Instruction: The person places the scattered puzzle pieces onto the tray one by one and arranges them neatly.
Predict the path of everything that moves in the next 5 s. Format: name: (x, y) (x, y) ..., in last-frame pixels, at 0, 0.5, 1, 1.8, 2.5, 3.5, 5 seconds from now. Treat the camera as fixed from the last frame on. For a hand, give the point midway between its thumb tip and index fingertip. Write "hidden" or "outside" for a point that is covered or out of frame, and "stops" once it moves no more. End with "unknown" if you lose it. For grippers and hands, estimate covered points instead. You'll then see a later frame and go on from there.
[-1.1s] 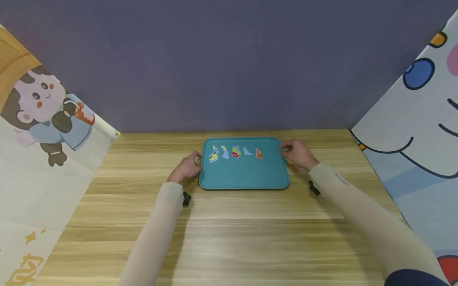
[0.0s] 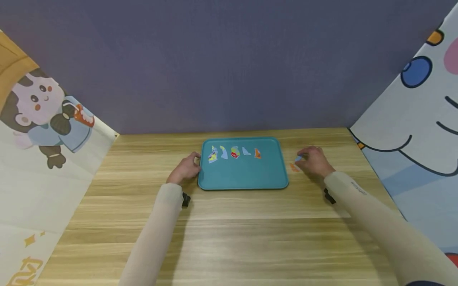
narrow light blue puzzle piece: (298, 159) (298, 159) (287, 151) (268, 151) stops
right hand: (300, 159) (300, 158) (289, 154) (271, 154) (267, 153) (286, 151) (294, 167)

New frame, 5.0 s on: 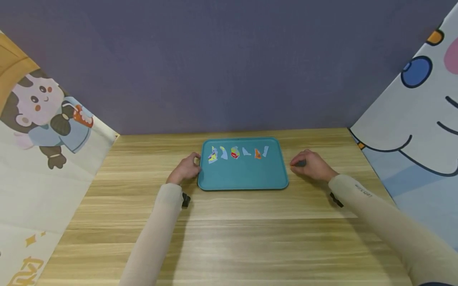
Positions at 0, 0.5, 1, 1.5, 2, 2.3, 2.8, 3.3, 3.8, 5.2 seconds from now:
small orange puzzle piece: (293, 168) (280, 160) (264, 163) (243, 168) (231, 172) (226, 171) stops
right hand: (294, 168) (281, 161) (265, 164) (244, 169) (232, 173) (226, 173) (222, 176) (227, 172) (250, 163) (305, 162)

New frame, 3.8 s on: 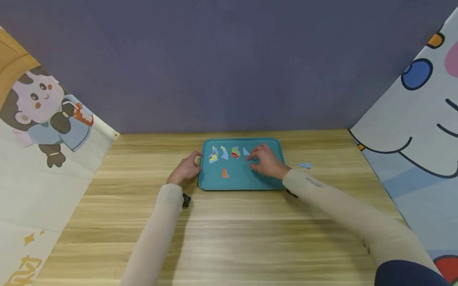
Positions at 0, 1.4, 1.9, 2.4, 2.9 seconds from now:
patterned light blue puzzle piece: (306, 166) (304, 165) (304, 165) (301, 165) (288, 159)
right hand: (250, 164) (305, 163) (305, 165) (304, 164) (290, 160)

